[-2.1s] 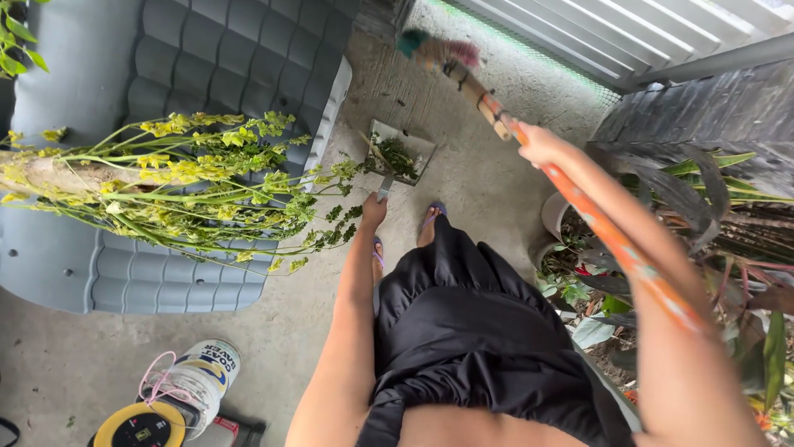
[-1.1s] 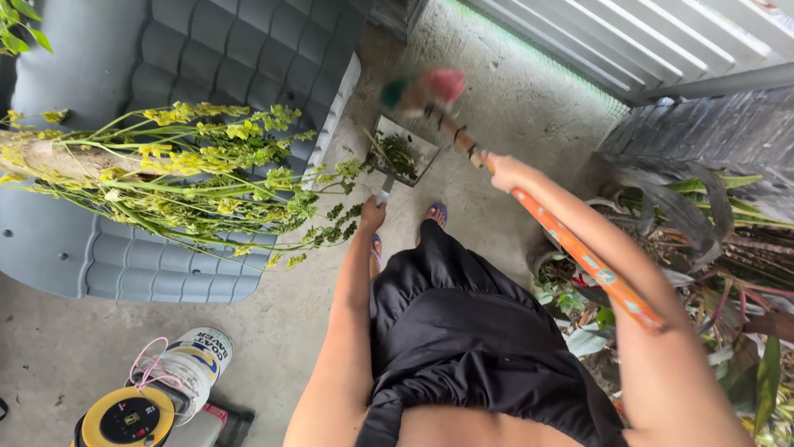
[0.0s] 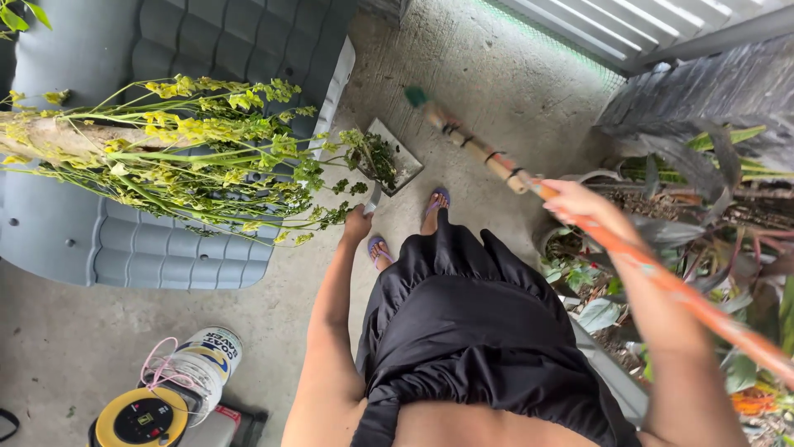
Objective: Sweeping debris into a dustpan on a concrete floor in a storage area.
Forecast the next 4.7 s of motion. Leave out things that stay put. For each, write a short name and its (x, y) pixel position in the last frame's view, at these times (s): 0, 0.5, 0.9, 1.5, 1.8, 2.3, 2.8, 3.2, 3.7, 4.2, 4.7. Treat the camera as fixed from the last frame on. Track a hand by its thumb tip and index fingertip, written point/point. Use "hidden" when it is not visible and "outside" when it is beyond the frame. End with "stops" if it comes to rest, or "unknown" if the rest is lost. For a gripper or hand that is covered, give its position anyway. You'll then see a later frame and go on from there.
broom with orange handle and multicolored bristles: (531, 183) (505, 209) (493, 256) (472, 229) (473, 266) (509, 186) (527, 211) (566, 145) (559, 156) (500, 195) (508, 201)
white long-handled dustpan with leaf debris: (388, 158) (383, 185) (386, 189) (388, 191) (385, 190) (388, 187) (386, 184) (400, 165) (406, 145) (392, 172) (367, 199)
left hand: (376, 206)/(368, 205) (375, 217)/(367, 214) (372, 218)/(363, 213) (370, 226)/(360, 221) (372, 225)/(362, 221) (368, 232)/(362, 232) (373, 226)/(367, 225) (385, 215)/(379, 218) (392, 194)/(385, 198) (377, 217)/(371, 219) (358, 240)/(353, 238)
right hand: (544, 207)/(532, 183) (498, 229)/(494, 207) (507, 284)/(499, 253) (474, 246)/(466, 224) (491, 296)/(472, 262) (508, 208)/(509, 181) (544, 242)/(531, 210) (563, 162)/(557, 141) (570, 185)/(563, 156) (510, 215)/(499, 191) (505, 217)/(505, 212)

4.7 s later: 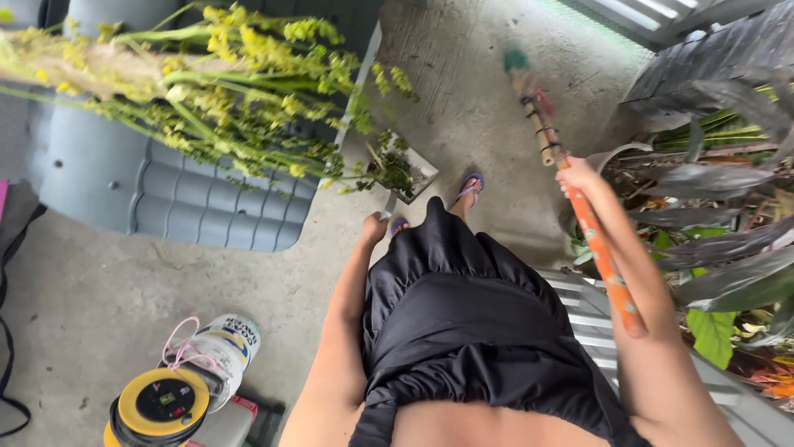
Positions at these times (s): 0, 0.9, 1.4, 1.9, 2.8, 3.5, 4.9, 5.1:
broom with orange handle and multicolored bristles: (558, 156) (462, 149) (485, 190) (440, 225) (407, 246) (329, 288) (260, 257) (285, 280)
white long-handled dustpan with leaf debris: (402, 169) (363, 200) (361, 206) (341, 240) (299, 298) (284, 308) (266, 347) (262, 353)
left hand: (393, 211)/(387, 210) (364, 242)/(361, 245) (363, 249)/(359, 250) (348, 276)/(343, 277) (311, 329)/(310, 331) (297, 343)/(298, 345) (291, 374)/(294, 375) (289, 372)/(292, 373)
right hand: (556, 173)/(554, 170) (466, 162)/(456, 151) (506, 209)/(488, 181) (449, 239)/(431, 221) (415, 262)/(403, 241) (354, 308)/(336, 282) (275, 267)/(262, 257) (298, 286)/(286, 282)

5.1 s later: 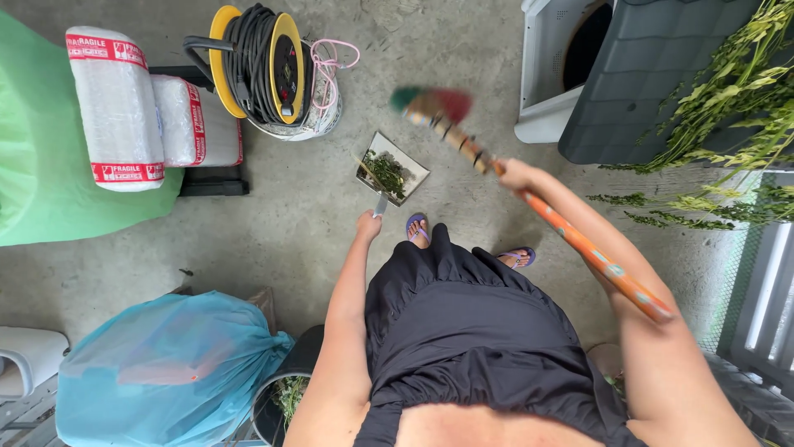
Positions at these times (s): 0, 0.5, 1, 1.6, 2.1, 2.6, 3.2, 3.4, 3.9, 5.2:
broom with orange handle and multicolored bristles: (495, 165) (518, 167) (507, 123) (549, 92) (529, 68) (533, 36) (463, 43) (475, 11) outside outside
white long-handled dustpan with leaf debris: (391, 169) (389, 168) (394, 161) (412, 115) (425, 45) (402, 25) outside outside outside outside
left hand: (386, 207)/(380, 210) (381, 206)/(376, 207) (390, 201)/(387, 203) (411, 152)/(404, 156) (424, 91)/(413, 87) (390, 59)/(386, 62) (372, 19)/(370, 23) (364, 11)/(360, 15) outside outside
right hand: (500, 182)/(486, 164) (538, 201)/(518, 168) (508, 140)/(501, 123) (570, 123)/(553, 93) (533, 85)/(521, 69) (538, 60)/(533, 36) (469, 61)/(460, 41) (491, 36)/(480, 10) outside outside

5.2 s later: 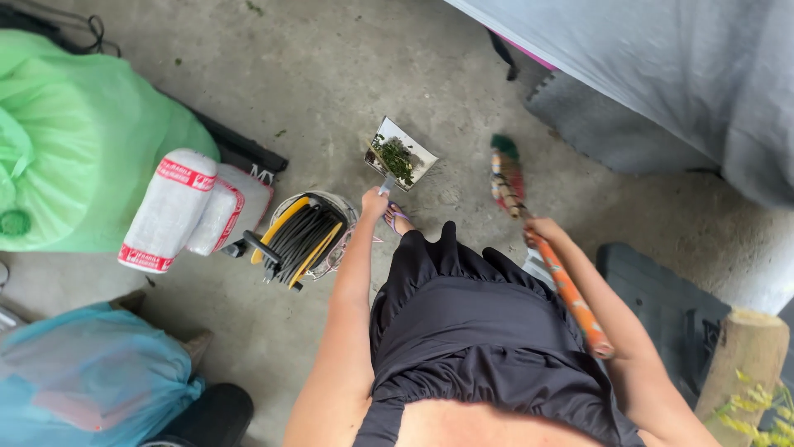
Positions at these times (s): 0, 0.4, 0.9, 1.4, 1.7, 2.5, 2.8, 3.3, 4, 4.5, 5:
broom with orange handle and multicolored bristles: (526, 217) (470, 155) (526, 154) (463, 129) (519, 110) (466, 75) (449, 105) (518, 86) (468, 155) (537, 119) (479, 177)
white long-handled dustpan with leaf debris: (399, 154) (359, 146) (333, 136) (344, 138) (348, 135) (349, 130) (354, 132) (368, 140) (371, 152) (373, 145) (369, 155)
left hand: (390, 185)/(385, 186) (357, 176)/(352, 177) (338, 169)/(335, 172) (345, 168)/(340, 170) (345, 167)/(340, 169) (350, 165)/(344, 167) (359, 167)/(352, 169) (369, 174)/(364, 178) (377, 176)/(369, 177) (365, 178)/(360, 180) (368, 181)/(361, 183)
right hand: (521, 224)/(527, 229) (473, 164)/(476, 163) (521, 157)/(528, 159) (470, 138)/(464, 133) (525, 128)/(522, 120) (473, 96)/(464, 71) (461, 117)/(449, 102) (535, 110)/(524, 80) (482, 173)/(465, 151) (547, 142)/(538, 113) (484, 195)/(477, 172)

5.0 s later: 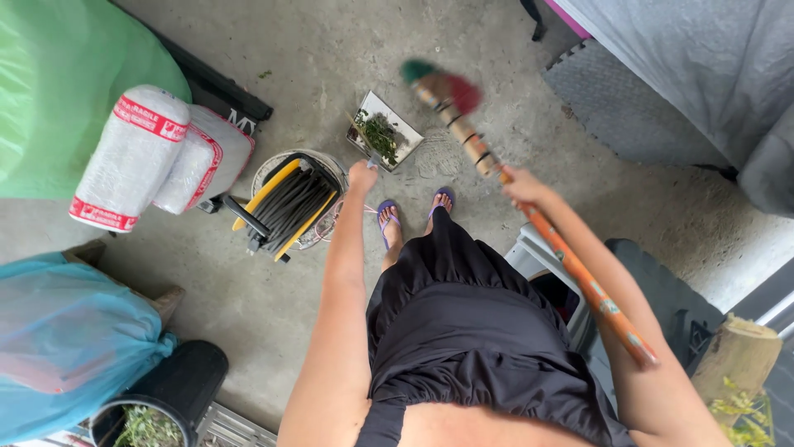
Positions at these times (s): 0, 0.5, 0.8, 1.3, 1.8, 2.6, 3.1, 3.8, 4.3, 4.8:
broom with orange handle and multicolored bristles: (499, 170) (494, 174) (469, 149) (525, 187) (483, 139) (506, 126) (455, 180) (350, 60) (325, 88) (346, 49)
white long-handled dustpan with leaf debris: (383, 132) (373, 129) (376, 132) (380, 136) (386, 130) (374, 140) (360, 158) (314, 128) (294, 131) (286, 125)
left hand: (380, 160)/(371, 161) (358, 157)/(352, 157) (363, 161)/(355, 162) (372, 161)/(366, 163) (383, 168)/(376, 170) (375, 173)/(370, 176) (373, 185)/(373, 189) (345, 161)/(353, 166) (331, 154)/(338, 156) (313, 144)/(319, 148)
right hand: (503, 191)/(496, 164) (503, 209)/(496, 169) (473, 167)/(459, 140) (548, 210)/(525, 173) (497, 156)/(478, 130) (515, 155)/(509, 119) (473, 201)/(458, 170) (371, 75)/(346, 45) (343, 95)/(323, 84) (364, 63)/(337, 41)

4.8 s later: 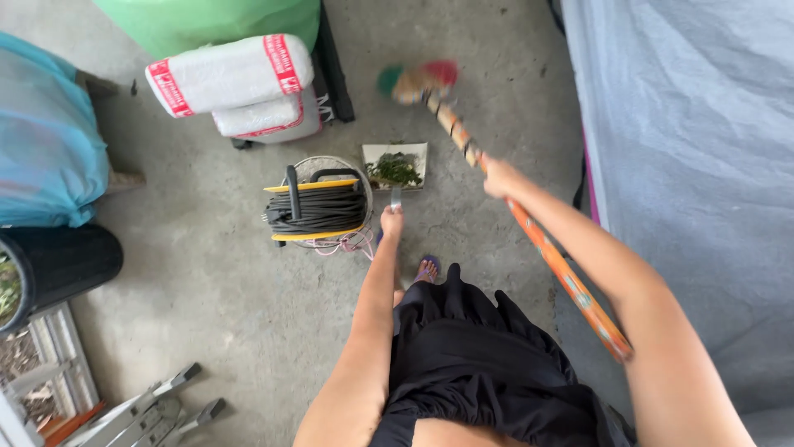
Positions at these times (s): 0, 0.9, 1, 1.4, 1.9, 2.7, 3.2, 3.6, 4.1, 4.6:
broom with orange handle and multicolored bristles: (483, 161) (494, 179) (506, 175) (474, 147) (531, 202) (550, 43) (541, 109) (584, 124) (529, 70) outside
white long-handled dustpan with leaf debris: (395, 166) (373, 138) (376, 133) (383, 133) (379, 133) (416, 57) (430, 26) (434, 4) outside outside
left hand: (401, 194)/(402, 200) (391, 170)/(392, 178) (394, 171)/(394, 179) (397, 177)/(396, 183) (400, 171)/(401, 178) (411, 107)/(408, 110) (417, 71)/(411, 75) (410, 37)/(405, 40) outside outside
right hand: (488, 180)/(480, 151) (519, 199)/(499, 171) (526, 200)/(509, 167) (485, 171)/(476, 141) (560, 229)/(535, 196) (551, 71)/(558, 36) (543, 131)/(549, 106) (576, 141)/(591, 122) (518, 76)/(521, 76) outside

